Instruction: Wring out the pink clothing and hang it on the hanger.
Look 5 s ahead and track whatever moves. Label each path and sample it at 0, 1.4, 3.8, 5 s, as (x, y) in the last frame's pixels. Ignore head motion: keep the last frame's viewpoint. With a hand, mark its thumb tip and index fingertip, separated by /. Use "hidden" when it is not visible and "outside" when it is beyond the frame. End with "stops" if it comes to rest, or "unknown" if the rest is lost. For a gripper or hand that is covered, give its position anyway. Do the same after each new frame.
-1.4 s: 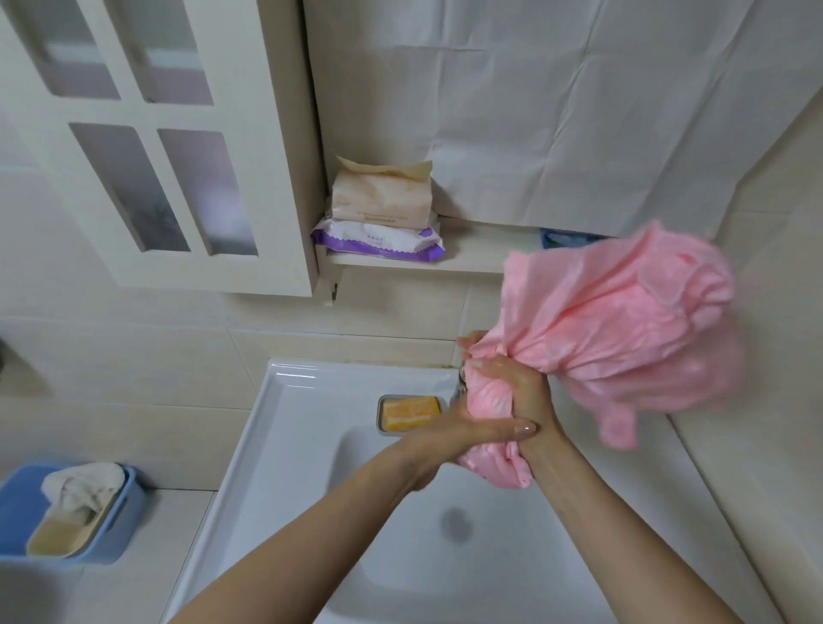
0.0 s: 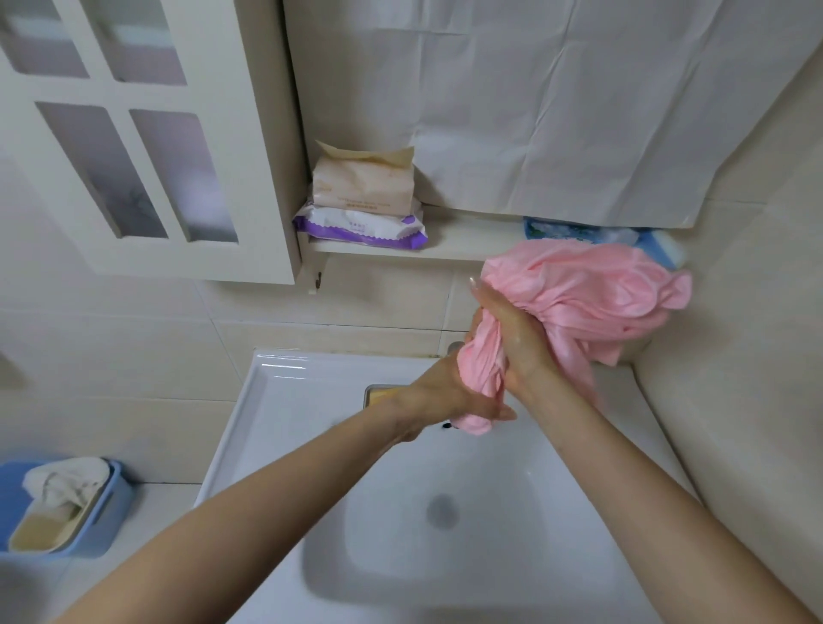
pink satin robe: (566, 309) (567, 286) hidden hidden
left hand: (515, 419)/(494, 382) (482, 362)/(490, 373) unknown
right hand: (464, 282)/(474, 298) (459, 300)/(477, 321) unknown

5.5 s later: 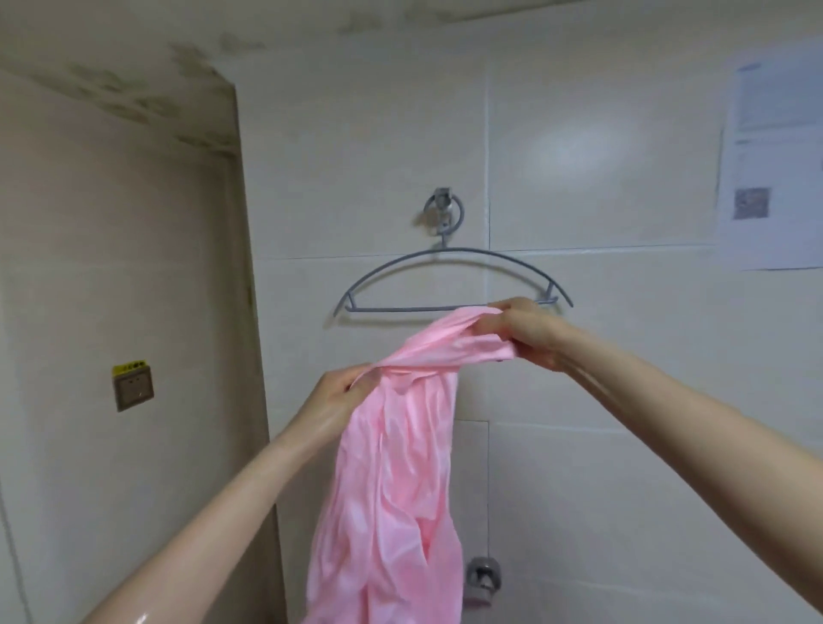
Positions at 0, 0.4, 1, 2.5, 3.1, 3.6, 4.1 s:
pink satin robe: (399, 470) (426, 458) (457, 462) (444, 406) (434, 390) (471, 405) (456, 407)
left hand: (381, 369)/(393, 390) (340, 323)/(360, 332) (424, 322)/(428, 312) (440, 313)/(426, 302) (366, 256)/(351, 262) (367, 372)/(350, 372) (326, 364)/(320, 353)
right hand: (474, 338)/(466, 336) (504, 342)/(510, 340) (507, 242)/(483, 247) (481, 252)/(483, 274) (508, 326)/(522, 316) (563, 285)/(584, 290) (567, 379)/(563, 376)

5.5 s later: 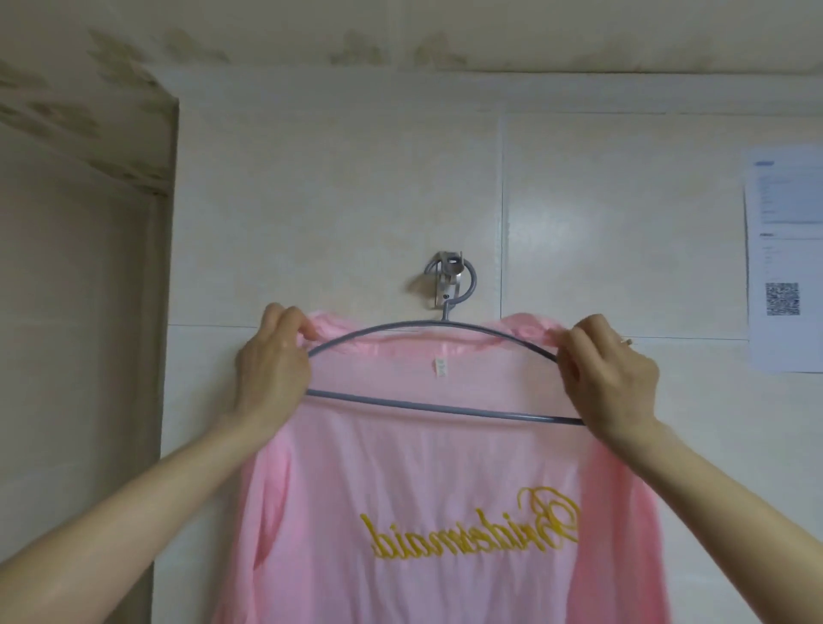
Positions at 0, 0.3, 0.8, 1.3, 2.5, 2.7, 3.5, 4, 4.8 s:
pink satin robe: (444, 489) (435, 496) (416, 496) (452, 485) (434, 501) (431, 501) (451, 497) (450, 551) (455, 598)
left hand: (295, 353)/(306, 340) (326, 389)/(309, 347) (403, 345)/(382, 356) (302, 377)/(318, 383) (316, 361)/(308, 361) (334, 379)/(321, 363) (341, 333)/(346, 333) (277, 479)/(266, 476) (130, 556)/(109, 578)
right hand: (581, 334)/(571, 346) (554, 413)/(535, 407) (520, 499)/(510, 479) (557, 365)/(550, 365) (564, 383)/(552, 383) (557, 384)/(553, 374) (505, 361)/(494, 336) (352, 477)/(367, 463) (381, 508)/(369, 502)

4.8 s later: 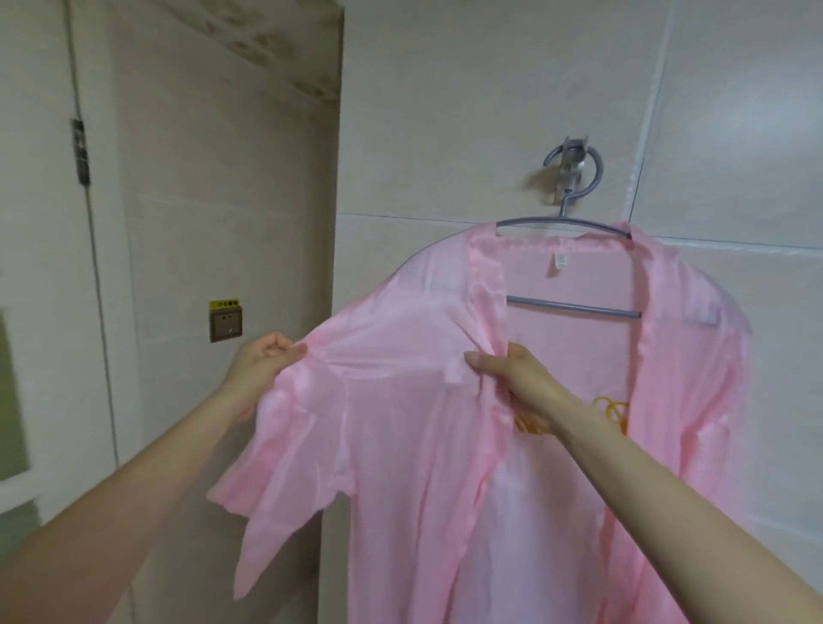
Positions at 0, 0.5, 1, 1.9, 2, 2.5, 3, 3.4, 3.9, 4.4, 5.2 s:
pink satin robe: (514, 444) (506, 430) (466, 447) (446, 474) (451, 473) (439, 491) (439, 492) (452, 492) (438, 494) (448, 487) (500, 482)
left hand: (306, 349)/(295, 355) (310, 341)/(304, 336) (272, 335)/(279, 349) (223, 453)/(212, 446) (214, 450)/(193, 455) (175, 451)/(162, 460) (178, 442)/(167, 459) (185, 462)/(158, 462) (203, 463)/(184, 457) (170, 417)/(168, 415) (284, 462)/(292, 443)
right hand: (464, 363)/(456, 358) (458, 358)/(448, 357) (424, 354)/(418, 364) (380, 420)/(378, 400) (390, 406)/(392, 400) (381, 423)/(376, 420) (391, 414)/(374, 419) (399, 440)/(385, 434) (363, 437)/(360, 424) (395, 491)/(402, 483) (463, 497)/(489, 507)

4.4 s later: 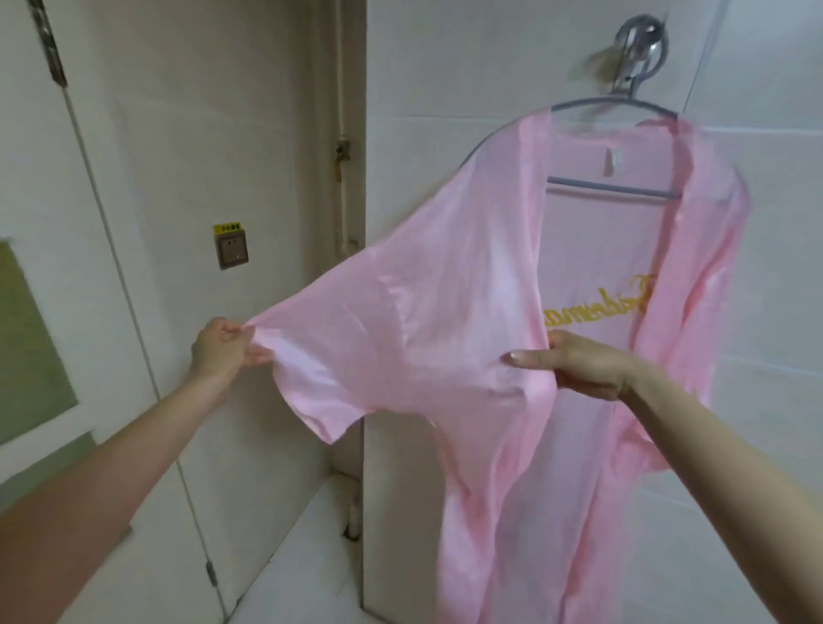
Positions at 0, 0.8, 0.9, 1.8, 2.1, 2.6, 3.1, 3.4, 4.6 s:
pink satin robe: (534, 360) (578, 351) (570, 350) (561, 371) (560, 364) (544, 363) (544, 352) (540, 353) (544, 361)
left hand: (248, 333)/(245, 332) (381, 358)/(384, 341) (362, 351)/(377, 330) (369, 337)/(372, 326) (421, 396)/(404, 363) (365, 338)/(348, 332) (370, 370)/(338, 353) (340, 350)/(326, 352) (400, 350)/(358, 327)
right hand: (502, 363)/(494, 361) (553, 364)/(567, 371) (555, 353)/(576, 364) (546, 422)/(555, 421) (539, 424)/(553, 425) (526, 438)/(532, 438) (543, 434)/(566, 426) (542, 473)/(567, 476) (630, 383)/(618, 372)

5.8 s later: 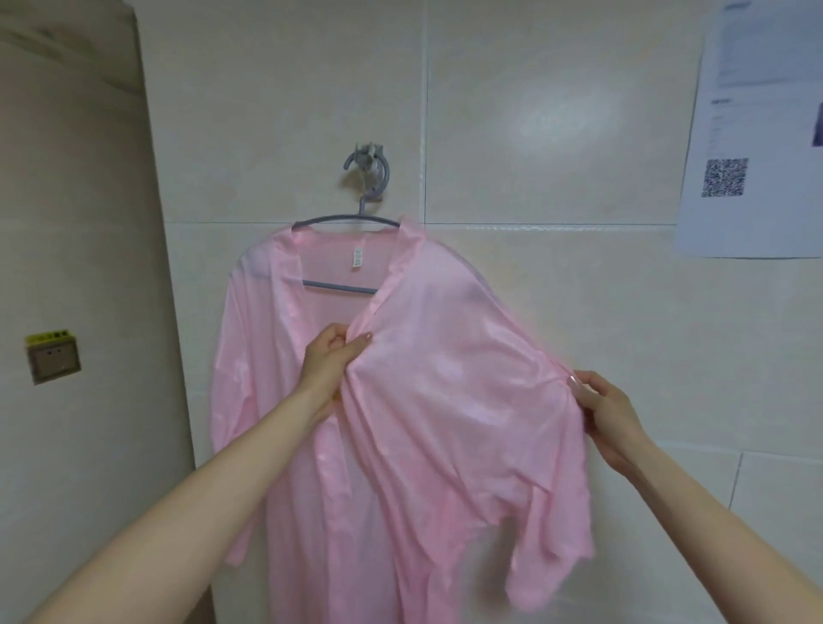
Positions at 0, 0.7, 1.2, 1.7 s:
pink satin robe: (392, 418) (381, 447) (383, 463) (383, 466)
left hand: (371, 338)/(357, 342) (335, 468)/(339, 456) (326, 521)/(334, 510) (323, 545)/(337, 532)
right hand: (565, 382)/(560, 386) (600, 475)/(601, 472) (627, 498)/(624, 495) (604, 529)/(600, 521)

